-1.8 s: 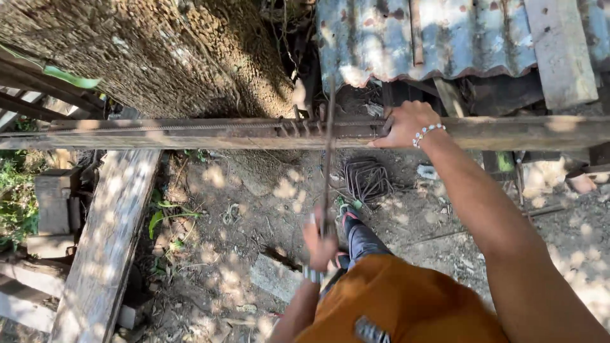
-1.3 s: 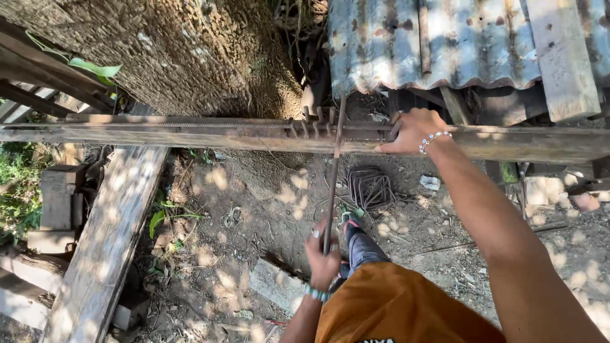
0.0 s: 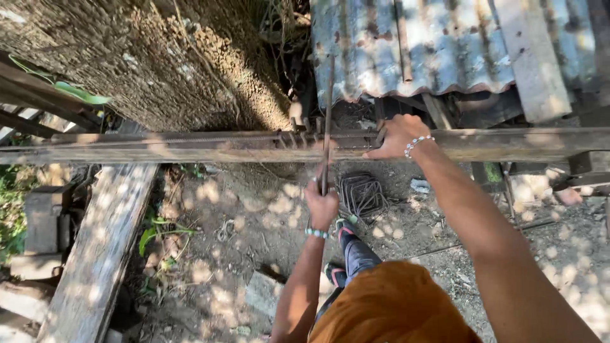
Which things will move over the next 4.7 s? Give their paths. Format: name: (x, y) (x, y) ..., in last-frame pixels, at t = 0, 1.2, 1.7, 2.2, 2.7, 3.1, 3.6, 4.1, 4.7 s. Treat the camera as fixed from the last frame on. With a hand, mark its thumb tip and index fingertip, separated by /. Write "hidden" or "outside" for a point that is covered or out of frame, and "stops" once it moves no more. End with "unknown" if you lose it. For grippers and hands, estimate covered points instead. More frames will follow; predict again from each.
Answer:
metal-framed hacksaw: (327, 126) (323, 168) (328, 121) (327, 184) (330, 178) (332, 144) (330, 210) (327, 141) (333, 128)
left hand: (334, 194)/(333, 174) (327, 228)/(334, 224) (328, 183)/(328, 163) (330, 246)/(332, 231) (336, 243)/(334, 232) (336, 213)/(334, 189) (331, 268)/(333, 251) (333, 204)/(330, 181) (338, 187)/(335, 172)

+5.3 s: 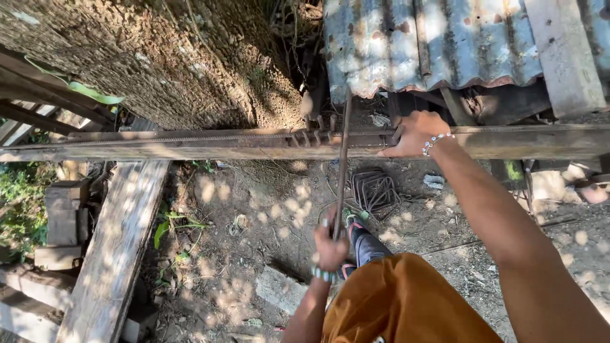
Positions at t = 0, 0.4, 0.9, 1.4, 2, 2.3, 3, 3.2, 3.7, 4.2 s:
metal-framed hacksaw: (343, 165) (339, 172) (345, 121) (336, 199) (340, 176) (337, 150) (338, 182) (344, 121) (332, 218) (337, 139)
left hand: (340, 225)/(340, 206) (346, 233)/(348, 227) (345, 191)/(346, 174) (339, 269)/(341, 246) (343, 237)/(345, 229) (349, 216)/(339, 209) (342, 246)/(341, 224) (345, 182)/(344, 169) (342, 285)/(335, 252) (338, 190)/(337, 174)
right hand: (380, 154)/(395, 127) (378, 157)/(395, 126) (379, 156)/(395, 129) (378, 156)/(396, 133) (379, 156)/(394, 133) (380, 154)/(395, 137) (381, 153)/(399, 139) (378, 154)/(402, 142) (381, 158)/(397, 144) (385, 157)/(406, 137)

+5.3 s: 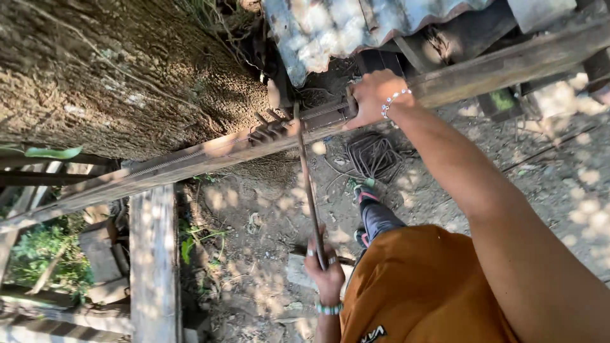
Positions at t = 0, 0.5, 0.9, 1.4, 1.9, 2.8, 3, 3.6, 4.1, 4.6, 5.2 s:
metal-framed hacksaw: (308, 185) (295, 138) (296, 126) (310, 185) (297, 113) (302, 156) (306, 181) (290, 139) (301, 117) (308, 184) (304, 163)
left hand: (329, 245)/(329, 230) (318, 195)/(319, 180) (303, 181)/(308, 167) (329, 246)/(327, 230) (317, 178)/(317, 167) (328, 216)/(322, 199) (335, 254)/(333, 262) (319, 199)/(323, 188) (320, 181)/(316, 165) (330, 249)/(326, 233) (333, 221)/(323, 207)

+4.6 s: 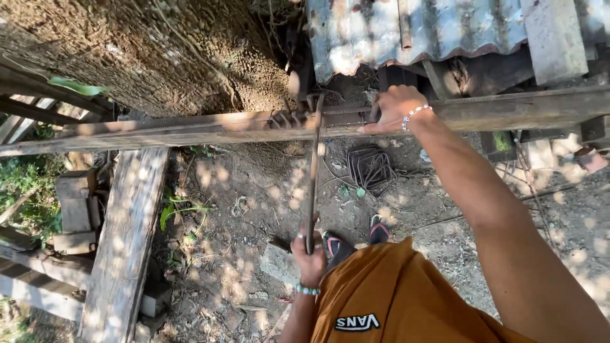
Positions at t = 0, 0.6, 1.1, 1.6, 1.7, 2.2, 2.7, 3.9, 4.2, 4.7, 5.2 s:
metal-framed hacksaw: (314, 172) (315, 152) (317, 102) (317, 173) (315, 139) (314, 175) (316, 108) (315, 162) (316, 101) (316, 153) (313, 147)
left hand: (320, 237)/(321, 221) (330, 211)/(324, 197) (321, 161)/(324, 143) (318, 228)/(319, 214) (321, 198)/(320, 179) (323, 240)/(324, 219) (323, 169)/(324, 151) (323, 220)/(325, 206) (322, 164)/(326, 148) (323, 216)/(318, 196) (326, 204)/(329, 190)

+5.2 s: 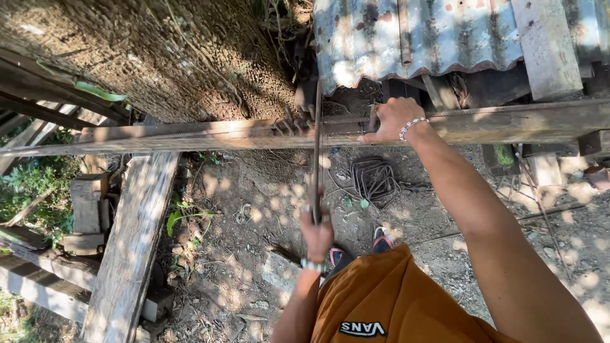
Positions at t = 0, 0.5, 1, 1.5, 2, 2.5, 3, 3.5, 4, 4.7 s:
metal-framed hacksaw: (316, 151) (318, 107) (317, 171) (322, 140) (318, 140) (320, 179) (324, 110) (321, 165) (321, 152) (318, 137)
left hand: (327, 206)/(330, 193) (326, 168)/(325, 147) (324, 230)/(324, 209) (328, 198)/(327, 179) (324, 196)/(325, 178) (315, 231)/(321, 224) (333, 170)/(333, 172) (329, 225)/(330, 214) (333, 209)/(330, 200) (329, 186)/(335, 187)

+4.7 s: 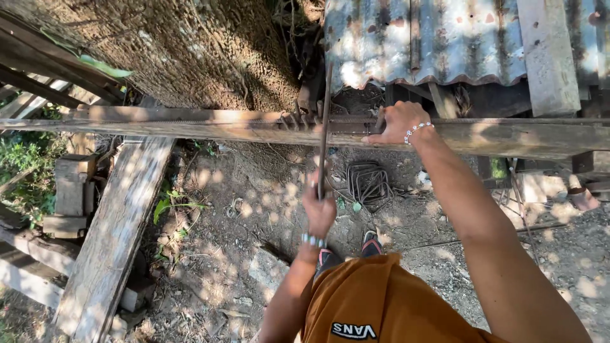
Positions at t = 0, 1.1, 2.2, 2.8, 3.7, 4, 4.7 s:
metal-framed hacksaw: (324, 131) (320, 163) (333, 103) (326, 137) (327, 99) (324, 162) (325, 138)
left hand: (331, 182)/(336, 183) (324, 222)/(328, 204) (334, 160)/(336, 152) (329, 189)/(331, 175) (328, 160)/(329, 143) (333, 221)/(332, 209) (328, 193)/(331, 178)

